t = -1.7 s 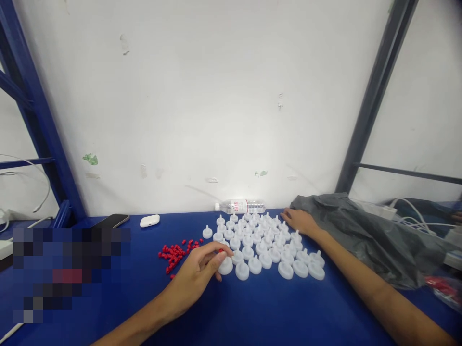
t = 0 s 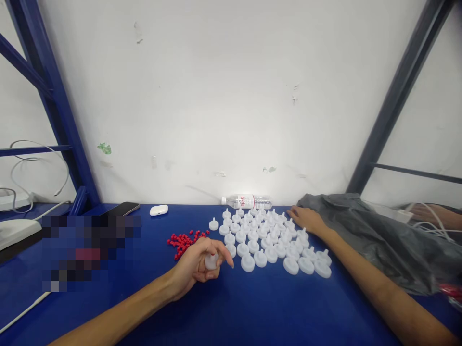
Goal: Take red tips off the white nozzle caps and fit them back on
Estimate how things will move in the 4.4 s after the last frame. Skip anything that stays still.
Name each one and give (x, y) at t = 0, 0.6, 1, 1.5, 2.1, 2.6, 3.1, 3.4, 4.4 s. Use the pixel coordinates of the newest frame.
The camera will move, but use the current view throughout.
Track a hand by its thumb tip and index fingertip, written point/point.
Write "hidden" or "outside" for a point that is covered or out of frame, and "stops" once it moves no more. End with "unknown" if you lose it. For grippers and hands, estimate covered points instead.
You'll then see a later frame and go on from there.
white nozzle cap: (211, 260) (195, 225) (176, 223) stops
white nozzle cap: (231, 250) (231, 250) (231, 250) (231, 250) (226, 258) (229, 240) (228, 243) (228, 245) (178, 209)
small red tip: hidden hidden hidden hidden hidden (218, 236) (229, 249) (228, 255) hidden
left hand: (216, 250)/(228, 265) (204, 213)/(204, 220) (179, 215)/(179, 219) (173, 236)/(167, 235) (171, 226)/(170, 229) (220, 235)/(218, 238) (228, 250)/(231, 254) (232, 262)/(232, 233) (190, 204)/(190, 207)
right hand: (288, 211)/(292, 215) (289, 212)/(292, 215) (289, 211)/(293, 215) (255, 215)/(253, 212) (228, 257)/(228, 253) (234, 247)/(228, 243) (231, 251)/(229, 248) (231, 254)/(228, 251) (238, 236)/(234, 233)

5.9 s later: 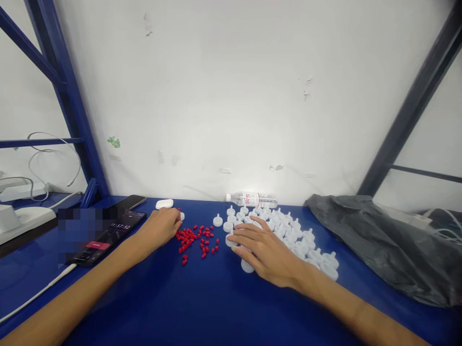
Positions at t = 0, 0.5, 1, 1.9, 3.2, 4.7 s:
white nozzle cap: (230, 240) (231, 242) (232, 244) (233, 250) (181, 234) (150, 252)
white nozzle cap: (248, 266) (248, 266) (248, 266) (248, 266) (248, 266) (230, 315)
small red tip: hidden hidden hidden (229, 246) hidden (149, 244)
right hand: (235, 250)/(225, 243) (236, 250)/(226, 247) (233, 255)/(229, 248) (232, 263)/(231, 259) (238, 236)/(231, 233) (233, 336)/(227, 306)

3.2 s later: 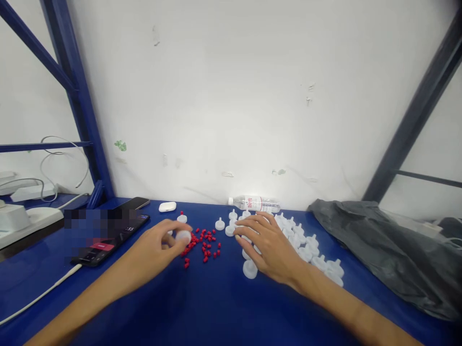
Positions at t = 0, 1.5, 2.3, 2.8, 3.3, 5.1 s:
white nozzle cap: (183, 237) (153, 254) stops
white nozzle cap: (250, 269) (231, 321) hidden hidden (198, 302) (153, 278)
white nozzle cap: hidden (245, 267) (245, 267) (245, 267) (245, 267) (232, 308)
small red tip: hidden (202, 277) (221, 312) hidden hidden (150, 268)
left hand: (192, 237)/(190, 235) (201, 282)/(205, 279) (217, 312)/(225, 321) (205, 323)/(222, 331) (176, 310)/(188, 310) (216, 305)/(225, 309)
right hand: (240, 240)/(233, 237) (234, 343)/(228, 311) unknown

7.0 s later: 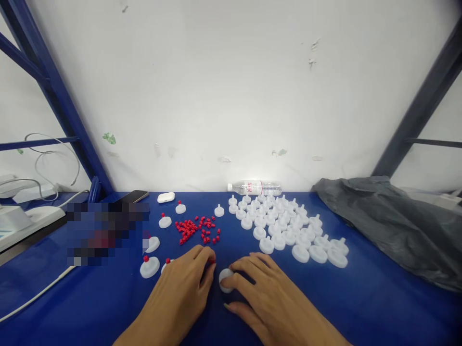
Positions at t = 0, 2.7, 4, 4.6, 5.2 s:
white nozzle cap: (226, 280) (226, 285) hidden hidden (159, 268)
white nozzle cap: (266, 246) (266, 246) (241, 266) (237, 280) (238, 291)
small red tip: (213, 260) hidden hidden hidden (156, 259)
left hand: (205, 261)/(214, 266) (213, 274)/(223, 288) (175, 242)/(179, 242) (193, 258)/(200, 262) (225, 281)/(230, 287)
right hand: (228, 304)/(224, 288) (229, 308)/(223, 298) (234, 288)/(230, 264) (237, 289)/(228, 283) (225, 314)/(223, 305)

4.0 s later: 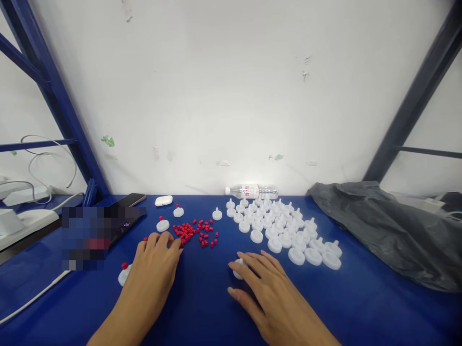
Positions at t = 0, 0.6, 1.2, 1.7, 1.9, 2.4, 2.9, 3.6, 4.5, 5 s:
white nozzle cap: (239, 269) (235, 283) (236, 294) (234, 296) (234, 297) (192, 234) hidden hidden hidden hidden
white nozzle cap: (217, 214) (217, 214) (217, 214) (217, 214) (217, 214) (217, 214) (217, 214) (217, 214) (213, 215) (201, 221)
small red tip: hidden hidden (220, 285) (220, 290) (207, 271) (181, 231) hidden hidden hidden hidden
left hand: (173, 246)/(177, 245) (192, 262)/(198, 266) (224, 284)/(229, 290) (215, 286)/(217, 306) (214, 286)/(216, 311) (184, 230)/(184, 238) unknown
right hand: (233, 291)/(228, 267) (235, 292)/(227, 286) (223, 317)/(221, 308) unknown

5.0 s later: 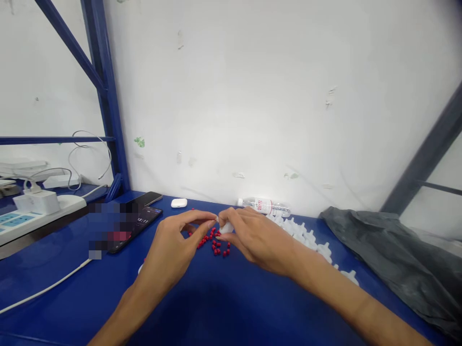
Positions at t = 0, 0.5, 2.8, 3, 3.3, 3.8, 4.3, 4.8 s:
white nozzle cap: (226, 227) (228, 230) (234, 233) (234, 233) (234, 233) (234, 233) hidden hidden
white nozzle cap: (244, 216) (244, 216) (244, 216) (244, 216) (243, 216) (241, 209) (229, 235) (229, 243)
small red tip: (216, 222) (217, 224) (236, 226) (236, 226) (236, 226) (236, 226) hidden hidden
small red tip: hidden hidden hidden hidden hidden (206, 237) (212, 237) (219, 242)
left hand: (213, 220)/(218, 222) (216, 221)/(221, 223) (193, 245)/(195, 252) unknown
right hand: (222, 235)/(220, 228) (225, 236)/(221, 231) (249, 223)/(236, 224) (249, 216)/(244, 217) (244, 222)/(243, 220) (246, 207)/(248, 209) (222, 241)/(230, 230) (219, 253)/(231, 241)

